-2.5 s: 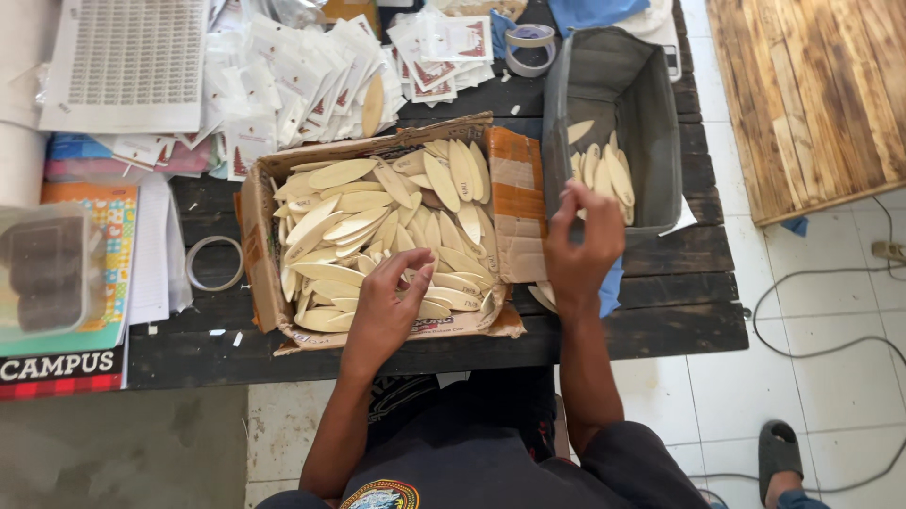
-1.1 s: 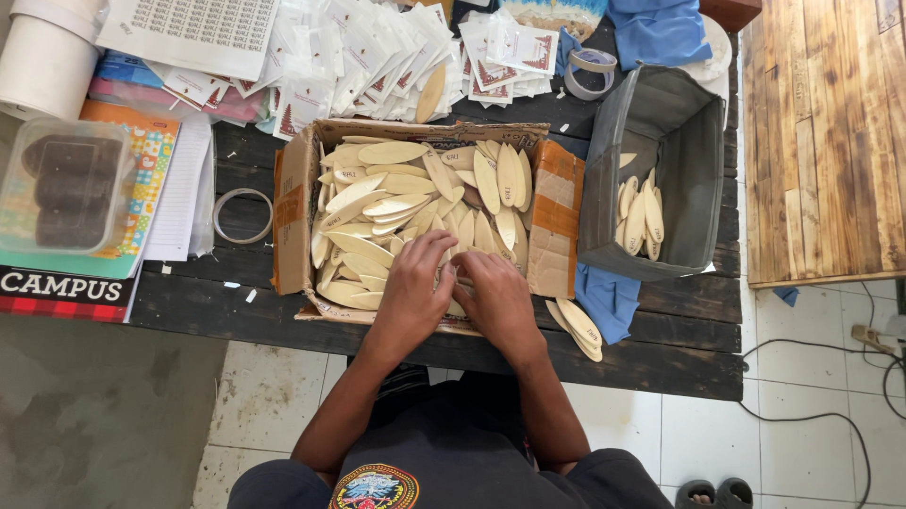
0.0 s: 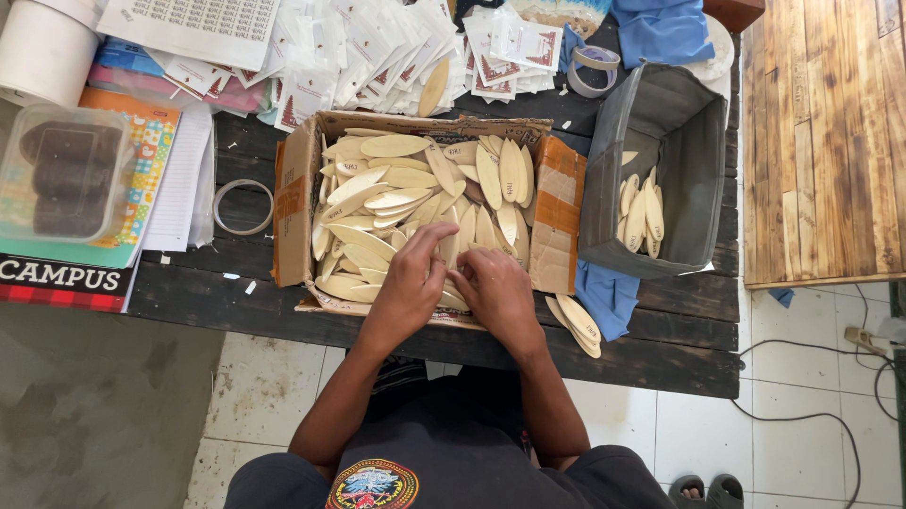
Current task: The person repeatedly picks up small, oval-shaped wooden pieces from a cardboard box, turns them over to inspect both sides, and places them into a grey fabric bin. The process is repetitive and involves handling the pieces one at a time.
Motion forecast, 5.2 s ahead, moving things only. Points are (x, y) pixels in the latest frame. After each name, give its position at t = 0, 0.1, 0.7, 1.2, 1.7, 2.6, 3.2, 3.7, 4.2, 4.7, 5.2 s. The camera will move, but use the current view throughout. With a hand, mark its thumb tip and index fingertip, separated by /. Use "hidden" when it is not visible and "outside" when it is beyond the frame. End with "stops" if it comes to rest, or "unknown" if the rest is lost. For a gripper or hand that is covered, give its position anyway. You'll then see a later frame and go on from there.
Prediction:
oval wooden piece with stamped mark: (450, 249) (450, 248) (471, 239) (490, 231) (516, 259) (468, 255) (481, 254) stops
left hand: (433, 260)/(462, 228) (432, 255)/(459, 223) (448, 247)/(456, 225) (464, 264)/(463, 241) (459, 257)/(458, 233) (459, 259)/(455, 256) (466, 262)/(466, 251) (468, 273)/(469, 254) (454, 259)/(472, 248) (463, 268)/(467, 251) (465, 270)/(464, 253)
right hand: (452, 277)/(459, 269) (450, 276)/(460, 268) (467, 254)/(475, 255) (477, 251)/(493, 228) (521, 268)/(523, 264) (477, 256)/(473, 228) (493, 250)/(493, 253) (505, 247)/(503, 247) (511, 243)/(506, 243) (503, 246)/(501, 248) (501, 247)/(499, 249)

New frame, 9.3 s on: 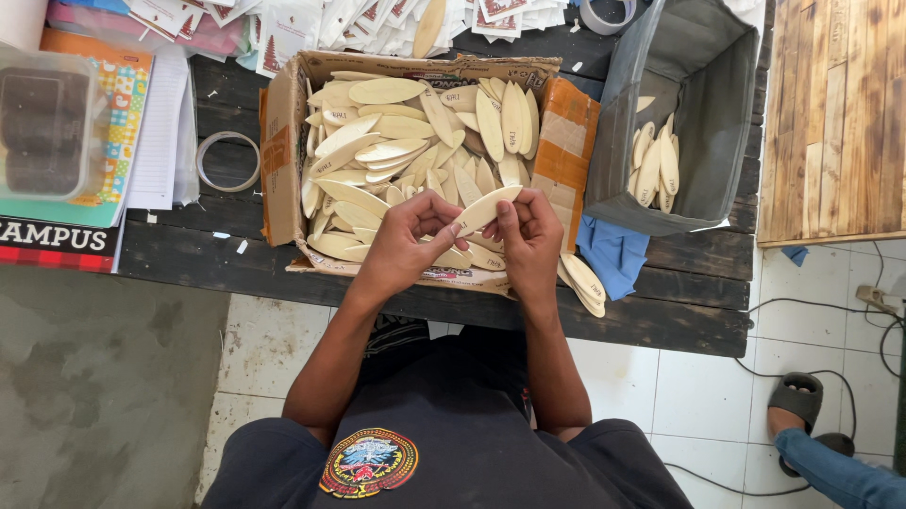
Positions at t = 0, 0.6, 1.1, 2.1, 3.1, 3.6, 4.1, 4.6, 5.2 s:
oval wooden piece with stamped mark: (486, 209) (486, 209) (485, 210) (492, 214) (502, 220) (574, 238) (588, 272) stops
left hand: (462, 228)/(466, 213) (464, 226)/(463, 212) (465, 228)/(462, 213) (460, 244)/(470, 215) (469, 237)/(477, 221) (472, 228)/(479, 221) (474, 224)/(483, 219) (476, 224)/(484, 219) (450, 206)/(458, 195)
right hand: (503, 201)/(500, 197) (502, 203)/(500, 198) (502, 203)/(500, 200) (511, 201)/(506, 196) (488, 233)/(505, 187) (577, 234)/(570, 216) (577, 273)/(588, 255) (569, 274)/(583, 254) (583, 264)/(602, 244)

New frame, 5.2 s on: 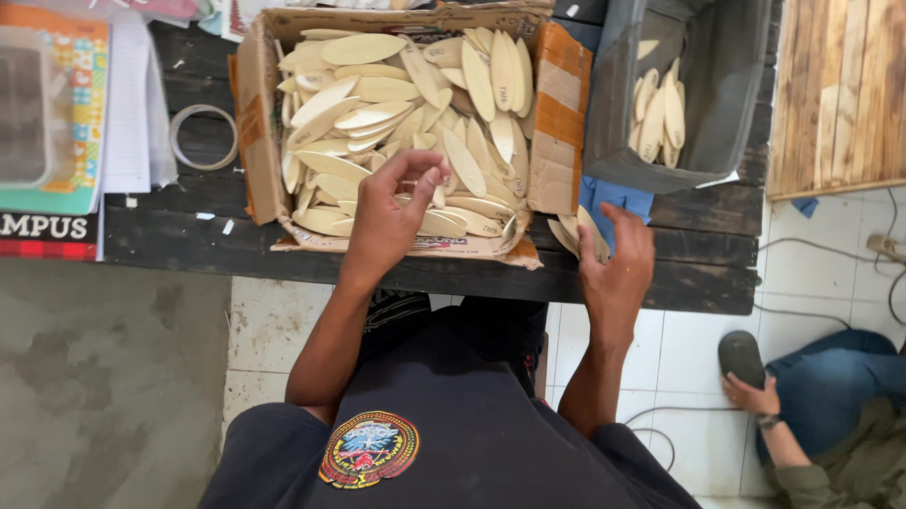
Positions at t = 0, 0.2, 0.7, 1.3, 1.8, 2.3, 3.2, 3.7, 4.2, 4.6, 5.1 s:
oval wooden piece with stamped mark: (464, 161) (464, 161) (459, 159) (449, 158) (447, 170) (455, 172) (453, 176) stops
left hand: (437, 173)/(445, 160) (419, 165)/(429, 149) (424, 172)/(438, 164) (427, 168)/(401, 123) (423, 170)/(424, 160) (424, 180)/(445, 162) (440, 181)/(446, 169) (434, 185)/(445, 173) stops
right hand: (583, 227)/(602, 205) (556, 204)/(561, 186) (462, 190)/(468, 152) (473, 167)/(458, 148) (480, 170)/(461, 152) (484, 168)/(465, 150) (483, 172)/(466, 152) stops

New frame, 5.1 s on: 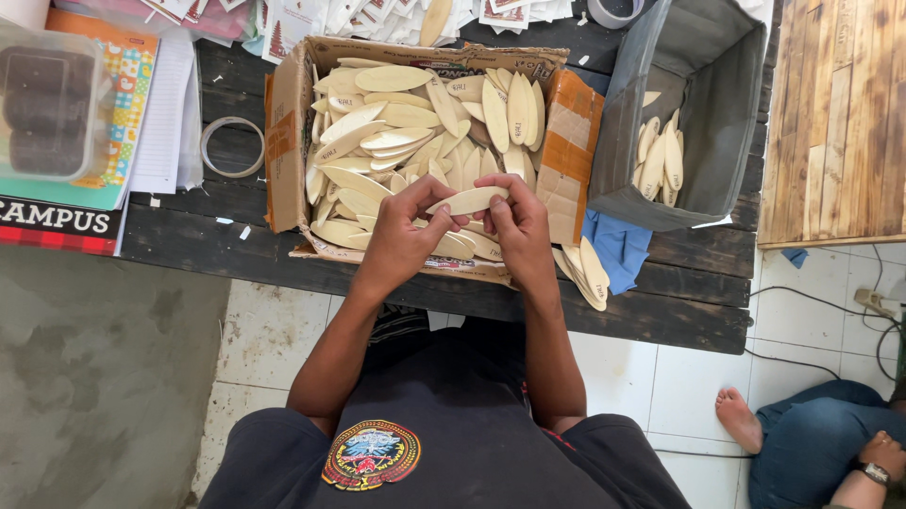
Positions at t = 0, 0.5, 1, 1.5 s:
right hand: (496, 197)/(479, 182) (495, 196)/(477, 181) (486, 203)/(487, 182) (526, 185)/(501, 173)

